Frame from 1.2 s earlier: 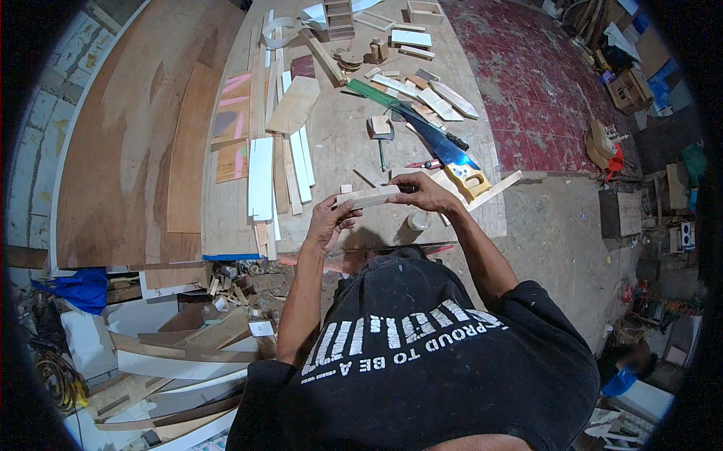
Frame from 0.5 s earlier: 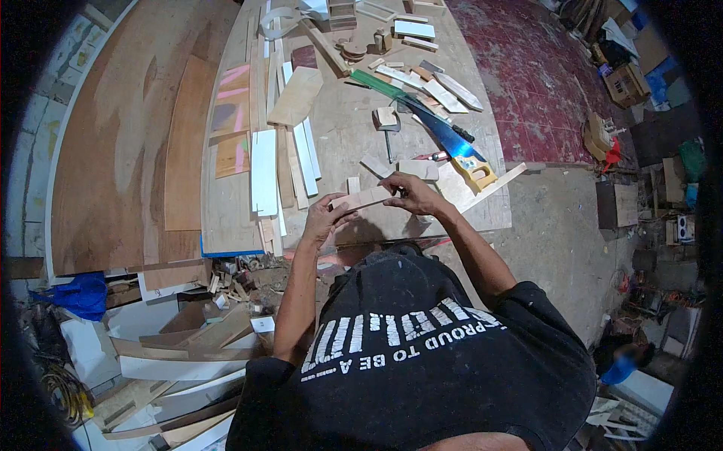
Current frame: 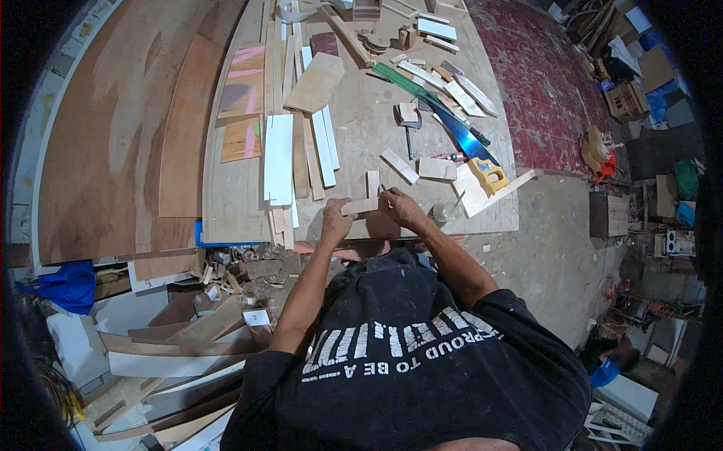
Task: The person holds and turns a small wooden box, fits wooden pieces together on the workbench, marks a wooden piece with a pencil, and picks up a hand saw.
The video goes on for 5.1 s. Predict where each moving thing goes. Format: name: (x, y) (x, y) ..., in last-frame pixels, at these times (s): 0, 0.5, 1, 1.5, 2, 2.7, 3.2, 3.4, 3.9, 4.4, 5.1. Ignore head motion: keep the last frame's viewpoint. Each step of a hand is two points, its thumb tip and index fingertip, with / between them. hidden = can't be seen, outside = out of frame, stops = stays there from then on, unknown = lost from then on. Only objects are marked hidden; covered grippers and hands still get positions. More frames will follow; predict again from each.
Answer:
pale rectangular wooden piece: (359, 206) (352, 199) (368, 188) (389, 202) (388, 200) (354, 236) (383, 221) (384, 218) (370, 234) (369, 294) (393, 293)
yellow-handled hand saw: (469, 147) (469, 147) (469, 147) (463, 144) (469, 148) (457, 165) (456, 171) stops
plywood panel with a wooden strip handle: (479, 191) (479, 191) (479, 191) (479, 191) (479, 191) (479, 191) (489, 175) (498, 165) (500, 94) (447, 73) (448, 72)
wide wooden block: (437, 168) (437, 168) (437, 168) (437, 168) (437, 168) (437, 168) (437, 168) (437, 168) (437, 168) (437, 168) (397, 139)
left hand: (355, 215)/(349, 199) (347, 213)/(338, 203) (365, 203)/(357, 199) (390, 219)/(377, 203) (389, 217)/(373, 201) (358, 252)/(344, 240) (391, 238)/(371, 231) (395, 232)/(376, 225) (383, 247)/(363, 245) (383, 302)/(366, 303) (404, 307)/(388, 304)
right hand: (385, 207)/(382, 198) (397, 213)/(394, 194) (416, 227)/(411, 216) (479, 186)/(482, 178) (492, 180)/(498, 181) (471, 211)/(473, 206) (516, 178)/(512, 172) (532, 166)/(530, 161) (542, 118)/(544, 114) (460, 123)/(459, 112) (407, 154)/(389, 144)

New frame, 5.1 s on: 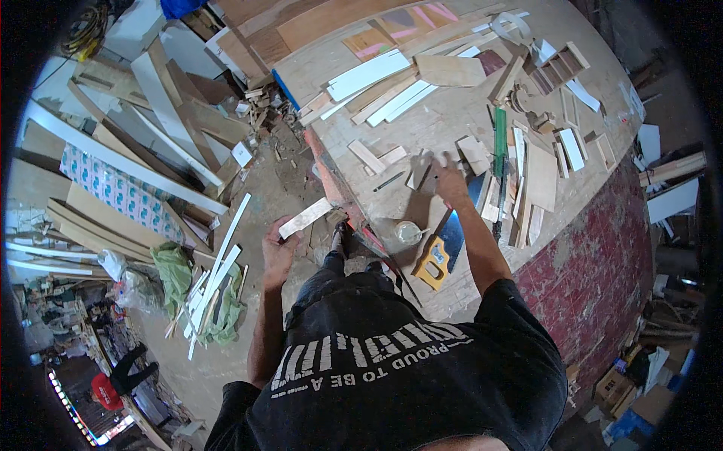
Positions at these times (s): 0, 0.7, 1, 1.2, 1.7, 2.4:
pale rectangular wooden piece: (305, 218) (325, 216) (348, 200) (370, 200) (390, 218) (432, 279)
yellow-handled hand saw: (452, 235) (452, 235) (456, 228) (458, 226) (461, 243) (434, 360)
wide wooden block: (447, 161) (474, 154) stops
short flat wooden slat: (420, 169) (437, 144) stops
left hand: (297, 234)/(293, 219) (316, 229)/(315, 213) (336, 213)/(338, 197) (353, 208)/(358, 190) (374, 226)/(379, 210) (419, 286)/(429, 276)
right hand: (441, 179)/(439, 158) (456, 194)/(458, 179) (421, 273)/(429, 264) (414, 268)/(429, 261) (437, 282)/(455, 271) (402, 391)/(401, 384)

